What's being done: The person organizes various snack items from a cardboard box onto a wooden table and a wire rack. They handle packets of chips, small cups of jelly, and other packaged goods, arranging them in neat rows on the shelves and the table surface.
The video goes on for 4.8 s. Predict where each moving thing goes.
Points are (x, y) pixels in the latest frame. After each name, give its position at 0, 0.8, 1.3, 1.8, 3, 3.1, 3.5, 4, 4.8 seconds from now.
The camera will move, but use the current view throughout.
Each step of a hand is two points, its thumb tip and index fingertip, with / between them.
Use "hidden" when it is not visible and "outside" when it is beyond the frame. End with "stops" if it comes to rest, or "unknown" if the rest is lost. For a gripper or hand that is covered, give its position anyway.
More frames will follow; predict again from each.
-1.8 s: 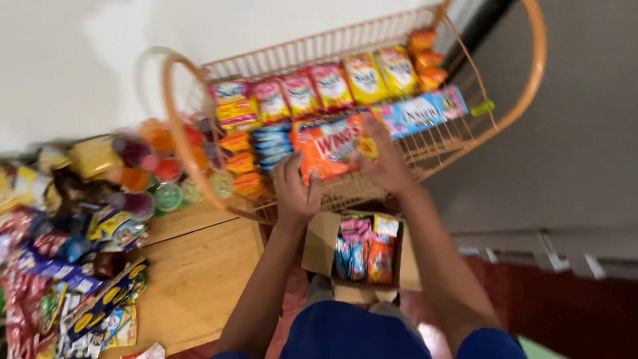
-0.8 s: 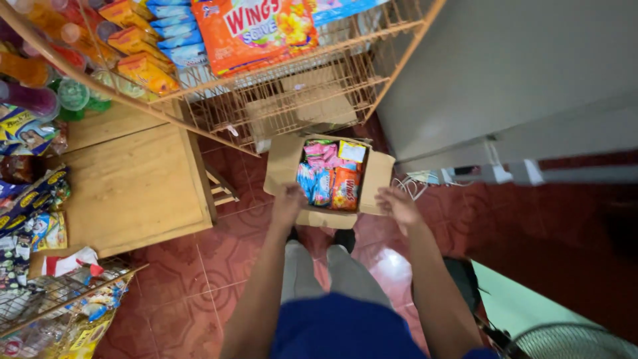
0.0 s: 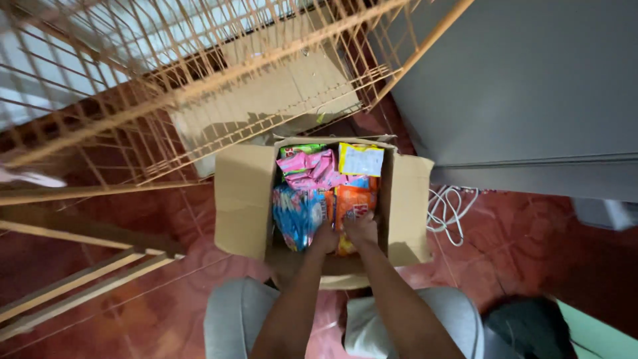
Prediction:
strip of orange Wings detergent sachets: (356, 214) (348, 214) (366, 234) (302, 157) outside outside outside outside outside
left hand: (343, 229)/(337, 223) (356, 221)/(356, 223) (316, 273)/(315, 267) outside unknown
right hand: (344, 218)/(370, 215) (353, 205)/(370, 195) (386, 246)/(384, 212) unknown

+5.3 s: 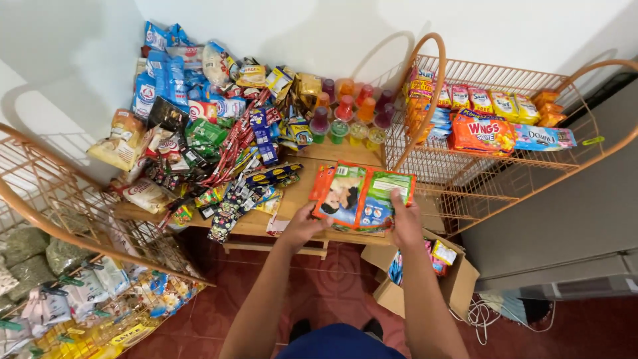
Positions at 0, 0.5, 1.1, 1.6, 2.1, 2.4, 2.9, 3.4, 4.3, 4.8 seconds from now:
strip of orange Wings detergent sachets: (363, 197) (389, 165) (360, 171) (358, 162) (348, 176) (341, 219) (340, 224) (336, 210) (363, 127) (347, 195)
left hand: (332, 219)/(331, 208) (343, 185)/(342, 171) (329, 131)/(324, 122) (330, 125)/(335, 127) (316, 133)/(332, 137) (333, 196)/(332, 189) (326, 220)/(325, 201) (316, 199)/(318, 192) (351, 93)/(349, 79) (333, 186)/(329, 173)
right hand: (395, 191)/(388, 188) (440, 183)/(442, 162) (406, 140)/(404, 127) (395, 124)/(390, 111) (383, 140)/(378, 136) (368, 196)/(363, 181) (357, 211)/(355, 216) (356, 197)/(355, 188) (406, 88)/(404, 78) (374, 179)/(373, 174)

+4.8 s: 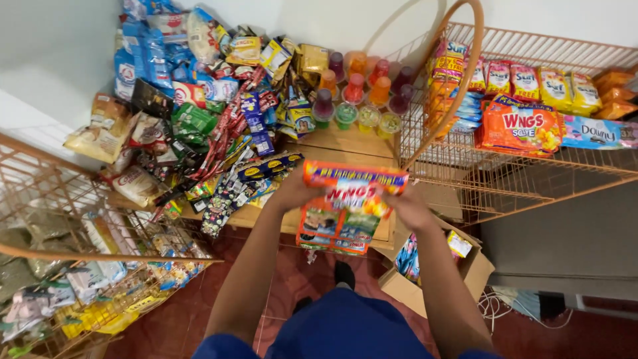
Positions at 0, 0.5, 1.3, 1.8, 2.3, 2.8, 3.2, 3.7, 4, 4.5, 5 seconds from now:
strip of orange Wings detergent sachets: (347, 202) (361, 177) (344, 215) (334, 205) (337, 205) (348, 201) (345, 206) (343, 198) (338, 205) (336, 214) (348, 175)
left hand: (331, 192)/(329, 176) (349, 141)/(346, 126) (326, 207)/(319, 199) (313, 199)/(300, 197) (315, 199)/(307, 194) (328, 184)/(330, 178) (325, 186)/(327, 181) (332, 176)/(325, 168) (324, 184)/(316, 175) (324, 196)/(307, 182) (332, 148)/(323, 133)
right hand: (380, 187)/(379, 180) (406, 143)/(406, 129) (369, 209)/(369, 202) (352, 203)/(364, 196) (354, 205)/(363, 205) (375, 190)/(370, 181) (374, 184)/(366, 187) (369, 180)/(370, 185) (358, 183)/(360, 187) (349, 200)/(375, 199) (375, 149)/(381, 137)

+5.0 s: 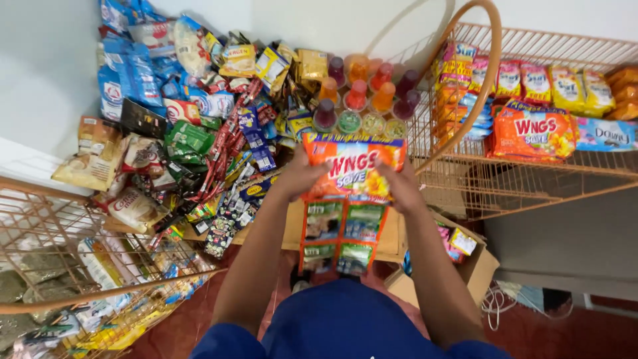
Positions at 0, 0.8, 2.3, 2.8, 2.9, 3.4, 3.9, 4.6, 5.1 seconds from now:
strip of orange Wings detergent sachets: (349, 189) (345, 203) (348, 224) (393, 246) (411, 249) (450, 262) (461, 238) (447, 184) (423, 182)
left hand: (330, 163)/(319, 146) (327, 192)/(317, 176) (333, 216)/(342, 215) (399, 249)/(410, 243) (423, 256)/(432, 248) (495, 279)/(495, 267) (496, 244)/(492, 228) (456, 165)/(448, 161) (443, 190)/(444, 171)
right hand: (376, 163)/(382, 148) (374, 189)/(371, 185) (377, 220)/(372, 213) (455, 265)/(456, 253) (477, 275)/(479, 262) (543, 301)/(534, 287) (543, 263)/(540, 255) (500, 177)/(507, 167) (464, 184)/(466, 172)

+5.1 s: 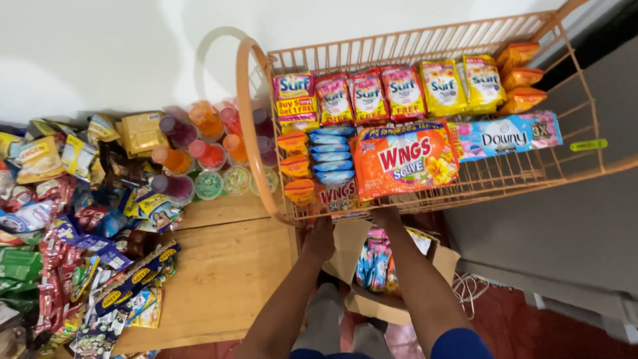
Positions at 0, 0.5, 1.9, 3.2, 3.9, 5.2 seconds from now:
pale pink clothespin: (325, 213) (325, 213) (316, 230) (322, 196) (316, 197) (281, 189)
left hand: (329, 238)/(327, 212) (335, 246)/(331, 240) (314, 244)/(315, 238) (309, 254)/(299, 225) (310, 259)/(297, 227) (408, 302)/(407, 301)
right hand: (370, 207)/(371, 192) (358, 216)/(373, 203) (315, 250)/(304, 236) (283, 245)/(289, 230) (296, 247)/(294, 230) (460, 330)/(462, 328)

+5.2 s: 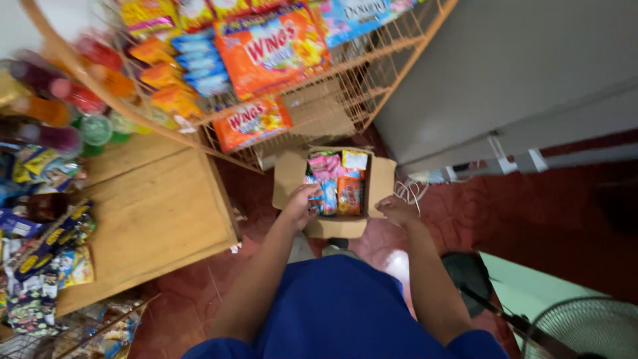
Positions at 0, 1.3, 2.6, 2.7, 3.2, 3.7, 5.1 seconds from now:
blue Downy sachet pack: (328, 196) (328, 196) (350, 213) (352, 223) (322, 197) (210, 227) outside
left hand: (318, 185)/(319, 187) (339, 224)/(341, 226) (357, 215)/(351, 203) (359, 225)/(350, 216) (296, 233)/(325, 226) (122, 353)/(164, 320) outside
right hand: (376, 206)/(379, 206) (380, 233)/(380, 233) (355, 209)/(347, 215) (356, 213)/(350, 215) (331, 213)/(304, 222) (150, 309)/(144, 331) outside

